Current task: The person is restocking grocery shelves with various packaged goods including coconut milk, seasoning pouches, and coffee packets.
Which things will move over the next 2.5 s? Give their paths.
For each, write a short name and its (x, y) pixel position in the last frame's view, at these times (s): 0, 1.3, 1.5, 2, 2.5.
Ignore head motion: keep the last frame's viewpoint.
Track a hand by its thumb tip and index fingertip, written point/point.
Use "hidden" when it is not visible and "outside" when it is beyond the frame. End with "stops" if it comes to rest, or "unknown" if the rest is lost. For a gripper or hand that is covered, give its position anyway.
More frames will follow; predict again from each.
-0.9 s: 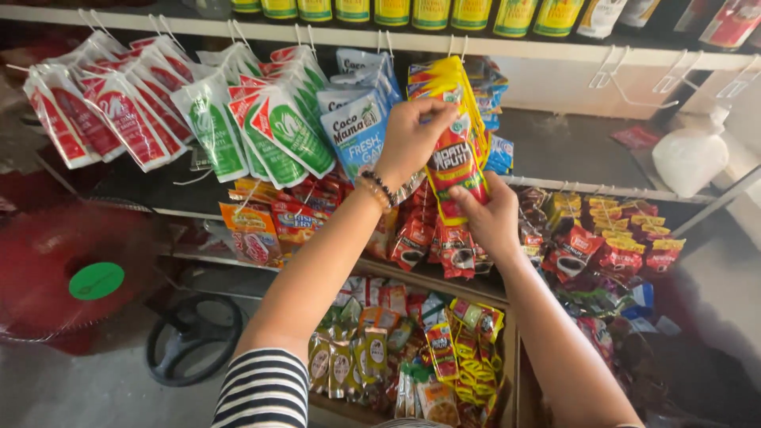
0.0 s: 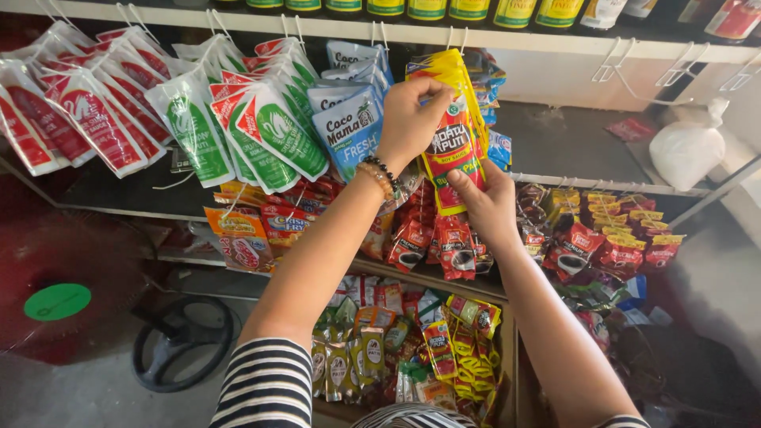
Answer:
yellow and red Datu Puti pouch: (453, 151) (454, 129) (454, 129) (453, 131) (448, 130)
white wire hanging hook: (618, 73) (621, 71) (618, 69) (562, 50) (537, 63)
left hand: (452, 91)/(450, 95) (481, 140)/(458, 84) (481, 142)/(459, 84) (481, 142)/(457, 84) (476, 137)/(450, 82)
right hand: (453, 171)/(454, 165) (654, 84)/(645, 82) (655, 77)/(644, 78) (608, 63)/(597, 66) (560, 80)/(554, 82)

